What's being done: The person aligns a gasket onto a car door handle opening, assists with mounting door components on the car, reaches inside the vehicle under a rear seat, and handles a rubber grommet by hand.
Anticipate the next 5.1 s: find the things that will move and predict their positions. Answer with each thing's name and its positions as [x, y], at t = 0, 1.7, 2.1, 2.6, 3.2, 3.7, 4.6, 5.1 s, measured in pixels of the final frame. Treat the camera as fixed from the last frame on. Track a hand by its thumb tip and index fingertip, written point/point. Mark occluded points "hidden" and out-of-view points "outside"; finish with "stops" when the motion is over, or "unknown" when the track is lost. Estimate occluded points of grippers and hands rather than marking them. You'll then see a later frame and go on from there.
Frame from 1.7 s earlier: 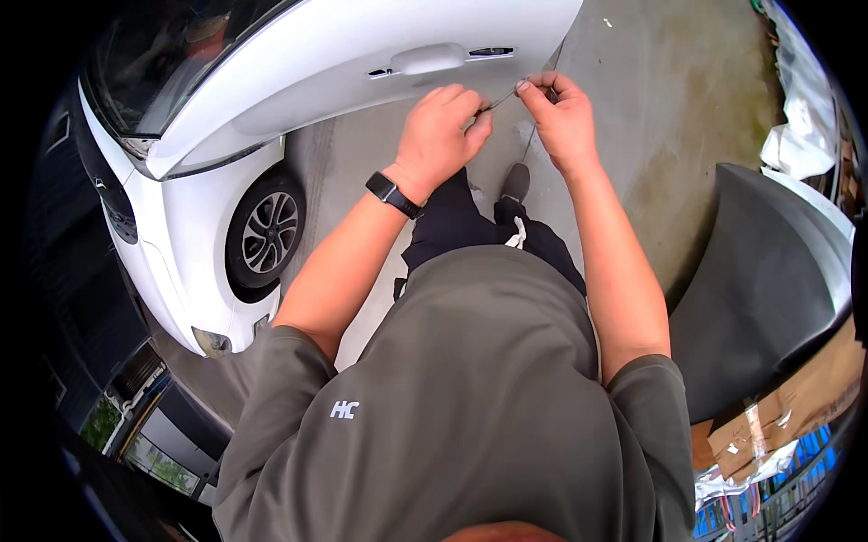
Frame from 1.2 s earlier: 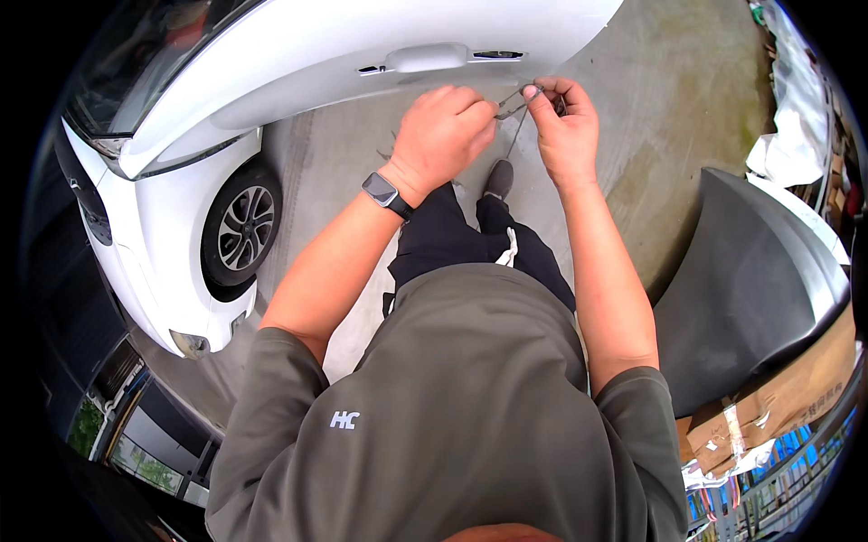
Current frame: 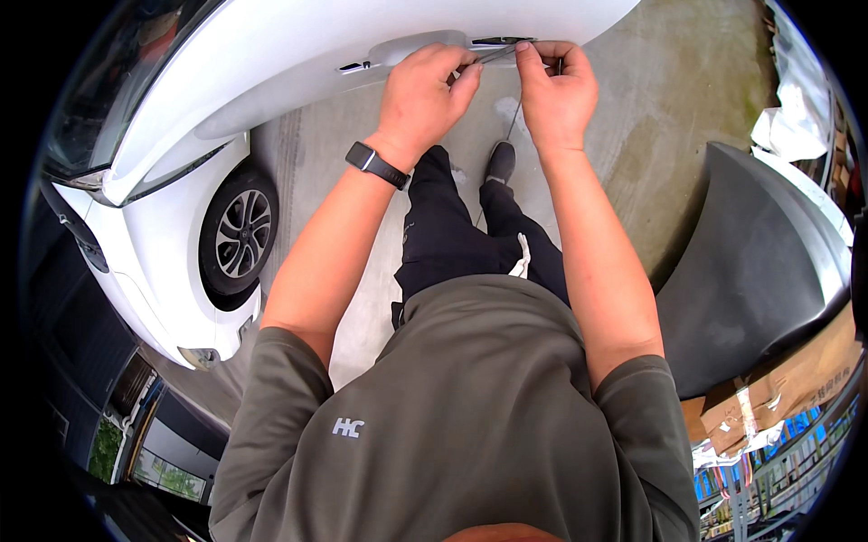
large black gasket frame: [494, 54] [485, 40] [475, 40] [476, 41] [474, 42] [472, 39] [493, 34] hidden
small black rubber gasket: [557, 65] [568, 61] [559, 56] [551, 59] [547, 61] [547, 59] [579, 56] [583, 58]
left hand: [477, 67]/[470, 61] [466, 47]/[453, 52] [449, 49]/[432, 56] [444, 49]/[432, 58] [443, 50]/[432, 59] [439, 43]/[423, 54] [463, 39]/[449, 45] [466, 37]/[458, 47]
right hand: [523, 44]/[533, 52] [517, 42]/[558, 47] [516, 46]/[555, 49] [507, 45]/[549, 39] [512, 50]/[545, 43] [513, 48]/[545, 42] [528, 35]/[558, 23] [536, 36]/[563, 24]

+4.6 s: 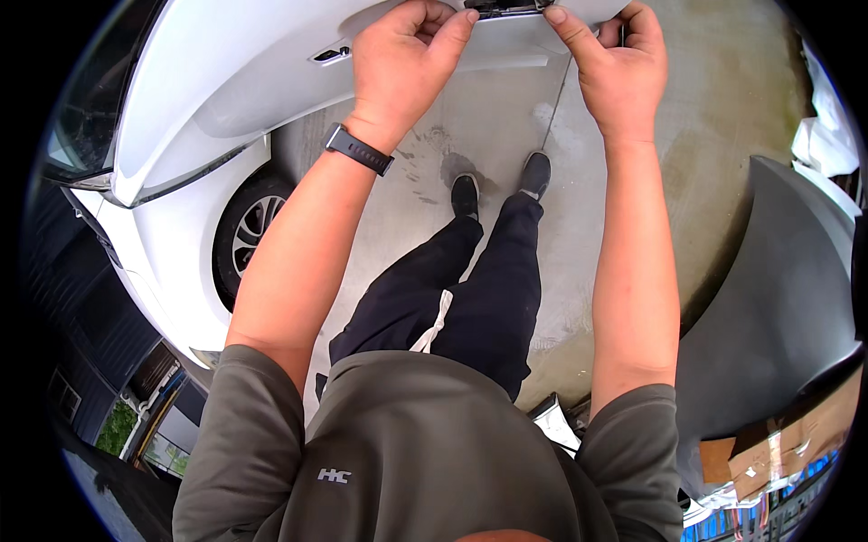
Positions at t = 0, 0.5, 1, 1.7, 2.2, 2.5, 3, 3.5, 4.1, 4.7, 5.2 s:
large black gasket frame: [509, 7] hidden hidden outside [523, 3] hidden hidden hidden hidden hidden hidden
small black rubber gasket: [623, 34] [627, 37] [629, 37] [631, 37] [624, 34] [625, 33] [621, 29] [638, 89] [499, 40] stops
left hand: [470, 15]/[455, 26] [472, 12]/[466, 26] [466, 6]/[459, 30] [480, 6]/[463, 17] [471, 6]/[462, 22] [467, 2]/[463, 24] outside/[461, 20] outside/[462, 20] outside/[460, 23] stops
right hand: [554, 5]/outside [565, 7]/outside [560, 7]/[592, 6] [575, 2]/[611, 11] [568, 1]/outside [564, 1]/outside outside [599, 51]/[626, 36] [457, 47]/outside [459, 52]/[506, 3] [453, 52]/[498, 4]

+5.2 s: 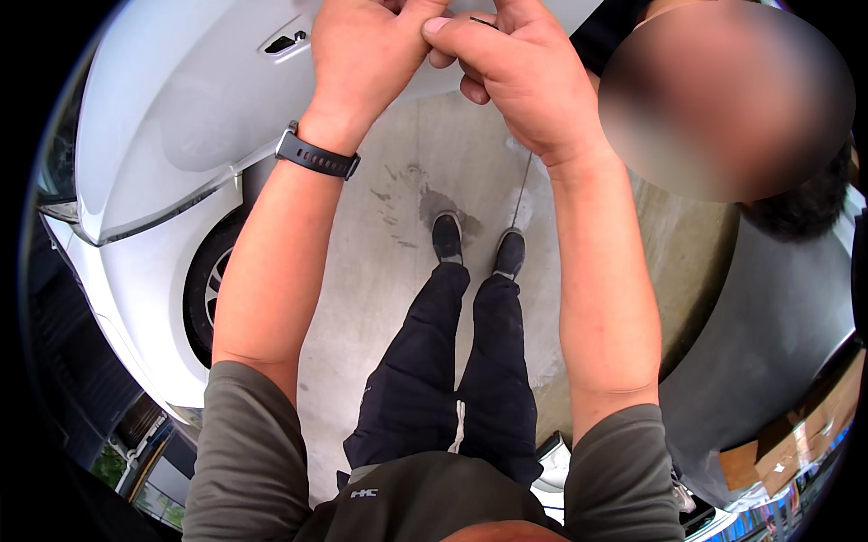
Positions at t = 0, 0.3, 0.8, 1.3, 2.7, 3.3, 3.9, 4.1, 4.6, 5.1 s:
small black rubber gasket: [483, 22] [509, 23] [482, 24] [474, 22] [522, 24] [529, 18] [537, 22] [531, 24] [537, 23] [525, 26]
left hand: outside/[440, 11] outside/[435, 10] outside/[439, 9] outside/[434, 6] [318, 95]/[314, 71] [307, 85]/[310, 49] [331, 68]/[328, 48] [327, 68]/[319, 46] [341, 77]/[312, 45] [354, 69]/[310, 43]
right hand: [435, 23]/outside [463, 33]/outside [469, 23]/outside [471, 27]/outside [469, 22]/outside [473, 11]/outside [483, 17]/outside [470, 15]/outside [486, 20]/outside [466, 20]/outside

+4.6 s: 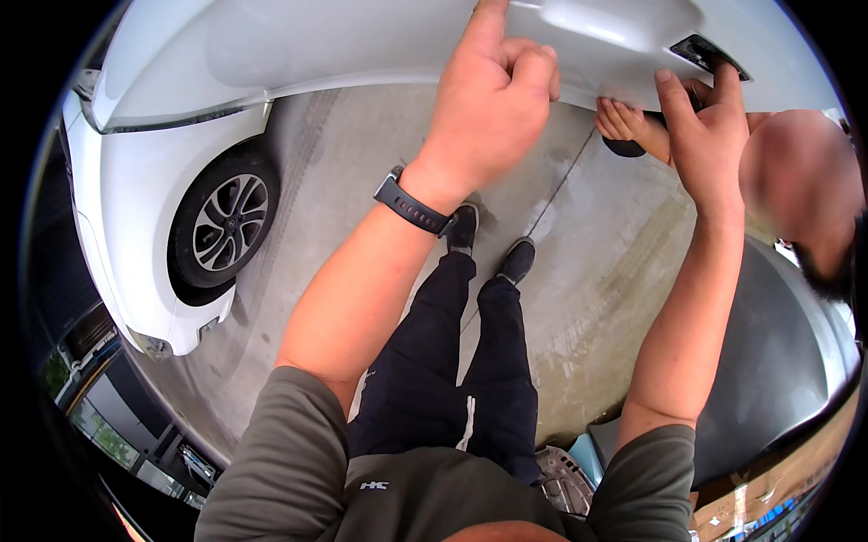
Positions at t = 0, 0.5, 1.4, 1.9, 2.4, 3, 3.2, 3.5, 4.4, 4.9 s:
left hand: [538, 49]/outside [548, 49]/outside [535, 26]/outside [539, 27]/[528, 12] [532, 25]/outside [536, 32]/outside [535, 34]/outside [540, 37]/outside [526, 33]/outside [524, 27]/outside
right hand: [662, 74]/[683, 60] [657, 69]/[682, 55] [666, 77]/[697, 80] [660, 88]/[698, 69] [657, 101]/[699, 69] [659, 88]/[689, 59] [652, 75]/[675, 63] [663, 58]/[667, 55] [672, 62]/[674, 51] [677, 78]/[690, 66]

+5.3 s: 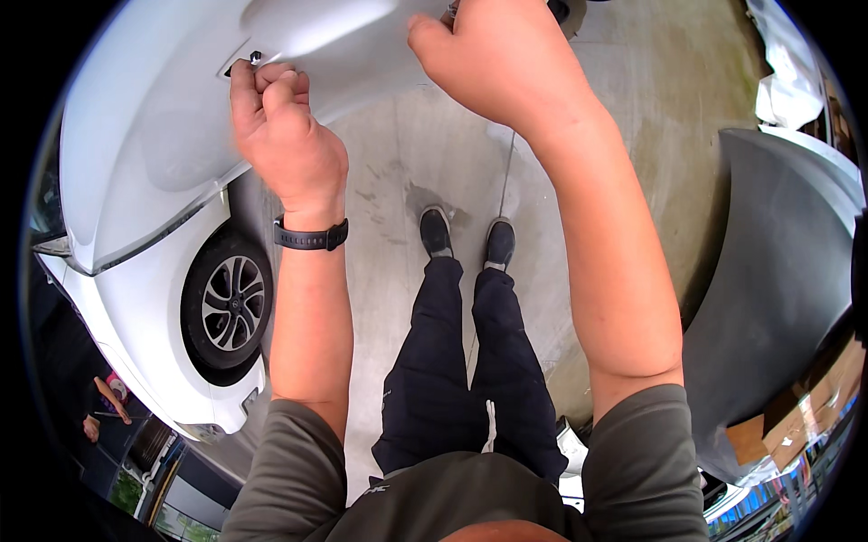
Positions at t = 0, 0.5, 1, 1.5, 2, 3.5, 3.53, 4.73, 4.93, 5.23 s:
small black rubber gasket: [452, 9] [447, 15] [465, 16] [456, 14] [428, 9] hidden hidden hidden hidden hidden
left hand: [292, 75]/[256, 56] [286, 77]/[277, 51] [286, 73]/[267, 57] [283, 68]/[272, 55] [274, 80]/[259, 63] [264, 71]/[262, 78] [262, 73]/[262, 83] [260, 85]/[259, 78] stops
right hand: [442, 17]/outside [422, 25]/outside [417, 26]/outside [406, 25]/outside [380, 26]/outside [378, 47]/outside stops

